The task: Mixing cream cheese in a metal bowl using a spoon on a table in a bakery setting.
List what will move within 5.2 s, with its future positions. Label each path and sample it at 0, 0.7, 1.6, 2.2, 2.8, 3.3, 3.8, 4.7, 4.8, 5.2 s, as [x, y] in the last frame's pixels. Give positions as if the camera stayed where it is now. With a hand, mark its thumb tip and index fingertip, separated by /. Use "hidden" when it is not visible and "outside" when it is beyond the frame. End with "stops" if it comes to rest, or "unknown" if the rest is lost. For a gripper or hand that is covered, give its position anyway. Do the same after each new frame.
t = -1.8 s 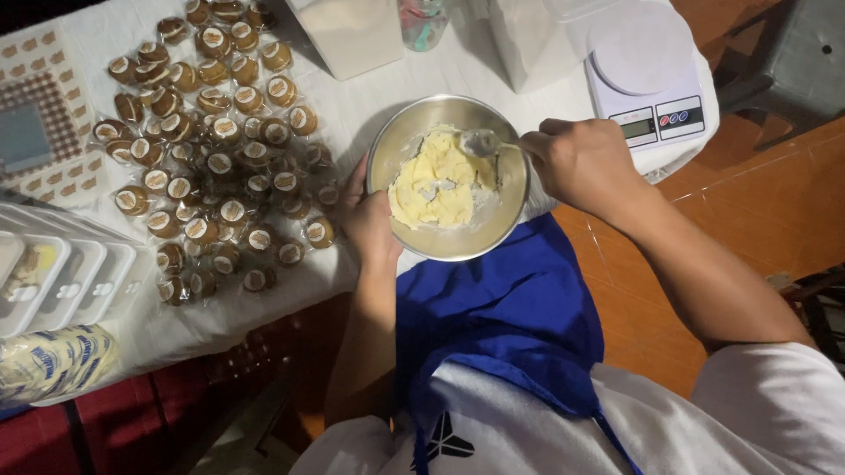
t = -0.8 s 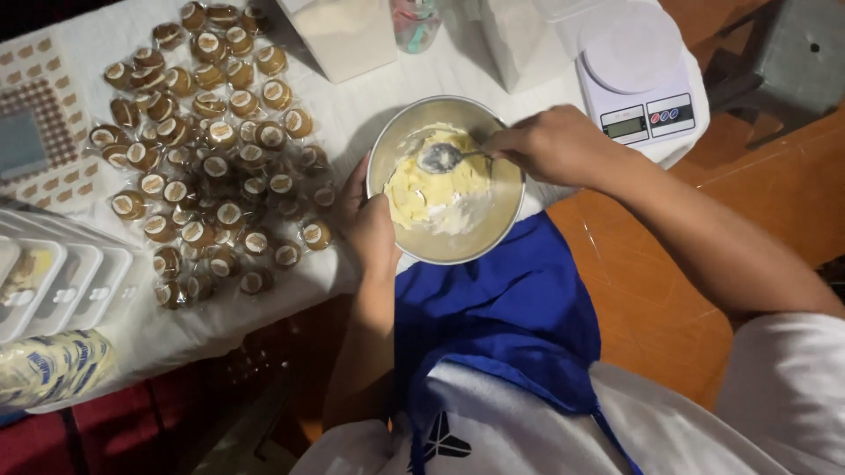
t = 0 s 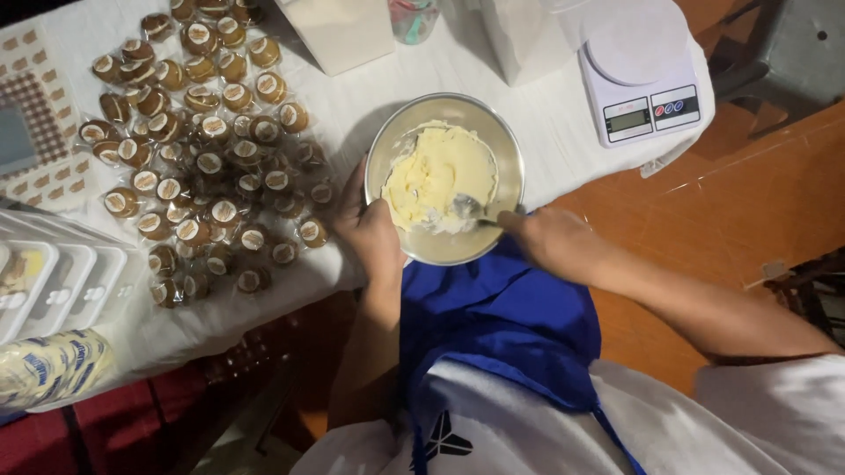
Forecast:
metal spoon: [486, 218] [473, 156] [494, 167] [448, 208] [494, 155] [496, 182] [447, 170] [463, 179] [475, 154] [451, 197]
left hand: [384, 208]/[367, 159] [387, 198]/[363, 149] [380, 190]/[366, 134] [377, 191]/[360, 135] [381, 186]/[372, 127] [376, 182]/[371, 126] [378, 177]/[378, 120] [380, 188]/[367, 133] [374, 179]/[361, 133] [373, 182]/[362, 133]
right hand: [515, 234]/[518, 242] [495, 180]/[487, 174] [526, 158]/[530, 171] [466, 217]/[464, 218] [535, 144]/[543, 152] [529, 169]/[524, 180] [465, 156]/[476, 158] [494, 185]/[475, 186] [499, 167]/[488, 164] [475, 213]/[466, 210]

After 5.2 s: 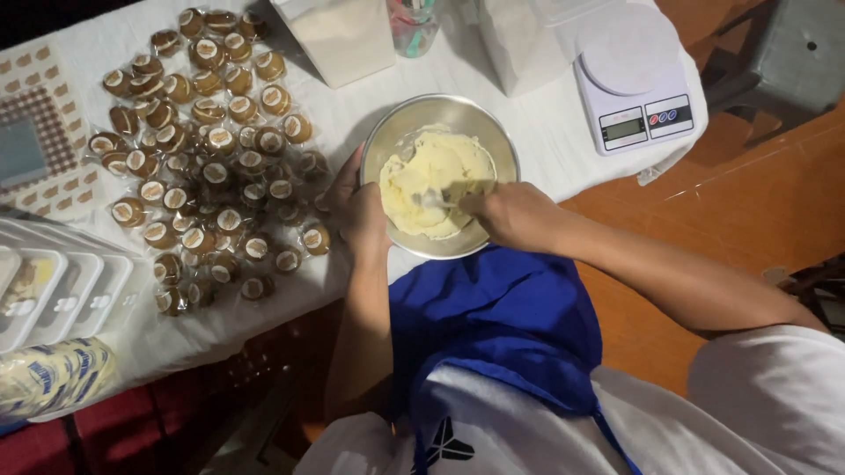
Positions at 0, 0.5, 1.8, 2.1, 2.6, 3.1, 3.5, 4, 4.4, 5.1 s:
metal spoon: [452, 203] [474, 162] [469, 171] [447, 204] [438, 186] [469, 167] [455, 190] [455, 134] [483, 169] [467, 142]
right hand: [475, 219]/[466, 216] [505, 162]/[490, 162] [488, 170]/[480, 170] [473, 205]/[469, 208] [476, 202]/[458, 195] [511, 178]/[502, 176] [487, 196]/[483, 199] [490, 143]/[496, 150] [518, 170]/[510, 173] [506, 148]/[521, 157]

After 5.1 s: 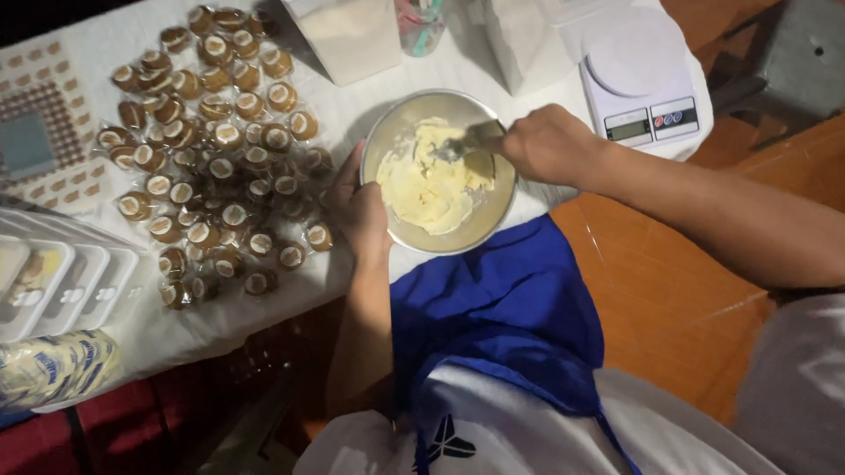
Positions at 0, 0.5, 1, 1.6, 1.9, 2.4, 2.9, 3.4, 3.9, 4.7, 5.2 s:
metal spoon: [473, 144] [467, 201] [465, 165] [477, 196] [480, 188] [481, 156] [476, 199] [451, 187] [488, 192] [473, 204] [489, 150]
right hand: [512, 150]/[527, 158] [487, 201]/[479, 208] [482, 185]/[476, 176] [499, 192]/[505, 193] [505, 173]/[497, 184] [524, 166]/[533, 172] [499, 189]/[487, 200] [472, 205]/[462, 200] [513, 176]/[508, 181] [500, 211]/[500, 215] [502, 169]/[492, 177]

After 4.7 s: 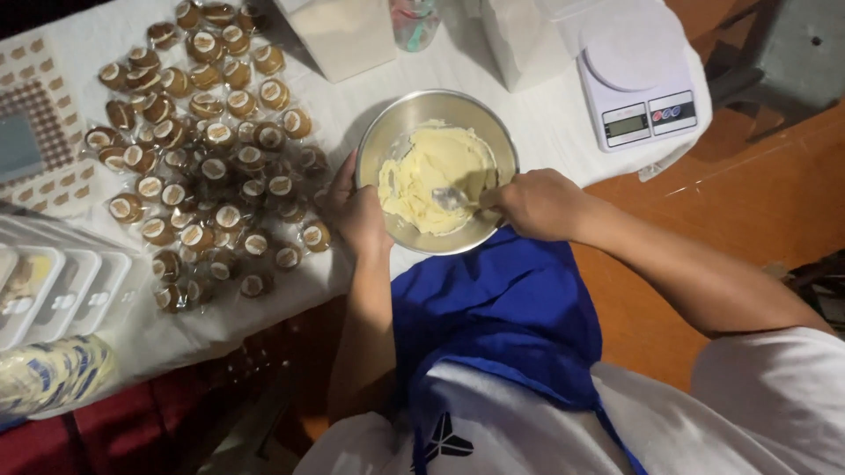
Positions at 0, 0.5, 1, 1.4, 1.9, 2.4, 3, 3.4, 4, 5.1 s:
metal mixing bowl: [437, 173] [439, 175] [441, 174] [440, 170] [435, 170] [430, 172] [437, 173] [437, 170] [437, 168] [418, 181]
metal spoon: [470, 203] [486, 149] [472, 205] [484, 191] [441, 125] [475, 165] [450, 123] [467, 135] [464, 133] [465, 182]
left hand: [373, 194]/[355, 147] [379, 197]/[360, 148] [377, 196]/[361, 148] [371, 188]/[361, 139] [373, 172]/[369, 120] [372, 187]/[367, 133] [380, 179]/[377, 122] [378, 183]/[374, 125] [376, 181]/[373, 123] [353, 180]/[342, 148]
right hand: [497, 210]/[497, 214] [499, 169]/[489, 176] [493, 200]/[483, 210] [517, 181]/[520, 183] [487, 126]/[463, 127] [521, 178]/[501, 178] [499, 115]/[481, 122] [517, 130]/[501, 137] [516, 133]/[500, 137] [506, 195]/[485, 190]

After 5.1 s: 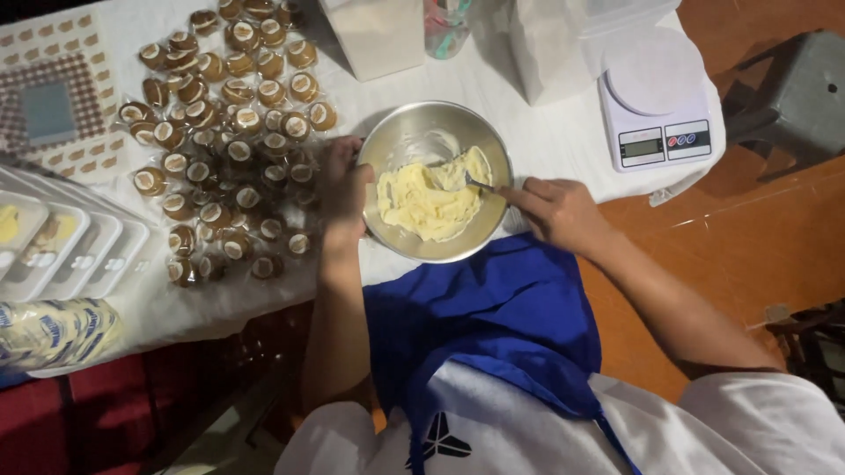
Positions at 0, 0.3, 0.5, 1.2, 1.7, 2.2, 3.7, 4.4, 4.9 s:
metal spoon: [481, 185] [479, 143] [489, 158] [486, 183] [470, 142] [477, 160] [485, 164] [476, 140] [490, 157]
left hand: [371, 174]/[364, 144] [382, 173]/[379, 161] [379, 171]/[377, 159] [372, 182]/[367, 181] [381, 181]/[375, 179] [380, 185]/[375, 181] [376, 191]/[370, 189] [377, 188]/[377, 184] [378, 187]/[376, 184]
right hand: [519, 200]/[500, 194] [528, 155]/[506, 150] [536, 172]/[518, 168] [523, 199]/[502, 193] [514, 141]/[501, 145] [525, 159]/[512, 165] [532, 176]/[512, 175] [521, 143]/[508, 148] [541, 171]/[522, 168]

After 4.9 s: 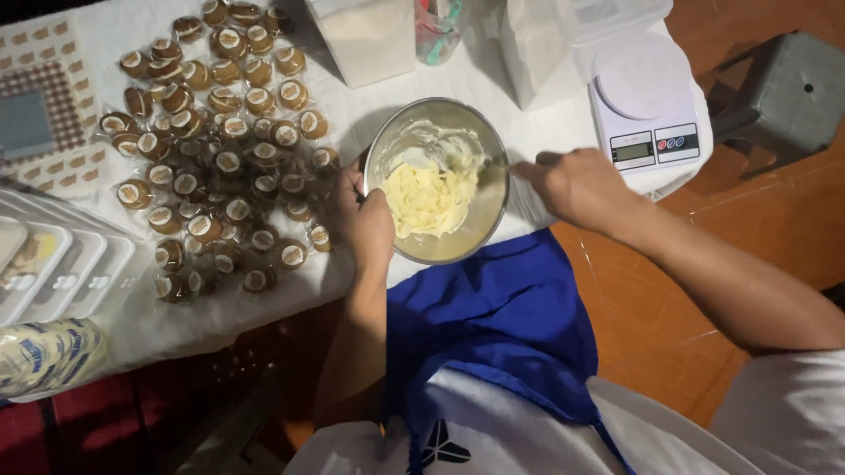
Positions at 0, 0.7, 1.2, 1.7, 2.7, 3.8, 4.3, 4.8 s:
metal mixing bowl: [436, 181] [435, 179] [434, 180] [434, 179] [435, 181] [427, 172] [426, 179] [427, 165]
metal spoon: [486, 164] [478, 154] [482, 155] [478, 158] [473, 172] [477, 165] [466, 180] [472, 151]
left hand: [372, 196]/[371, 193] [371, 199]/[374, 192] [374, 198]/[377, 187] [373, 196]/[372, 157] [367, 189]/[368, 180] [375, 199]/[366, 197] [370, 206]/[346, 187] [367, 204]/[356, 209]
right hand: [537, 177]/[517, 174] [523, 160]/[508, 163] [527, 168]/[511, 166] [528, 169]/[506, 167] [520, 175]/[507, 176] [515, 185]/[494, 178] [511, 192]/[497, 189] [519, 171]/[491, 162]

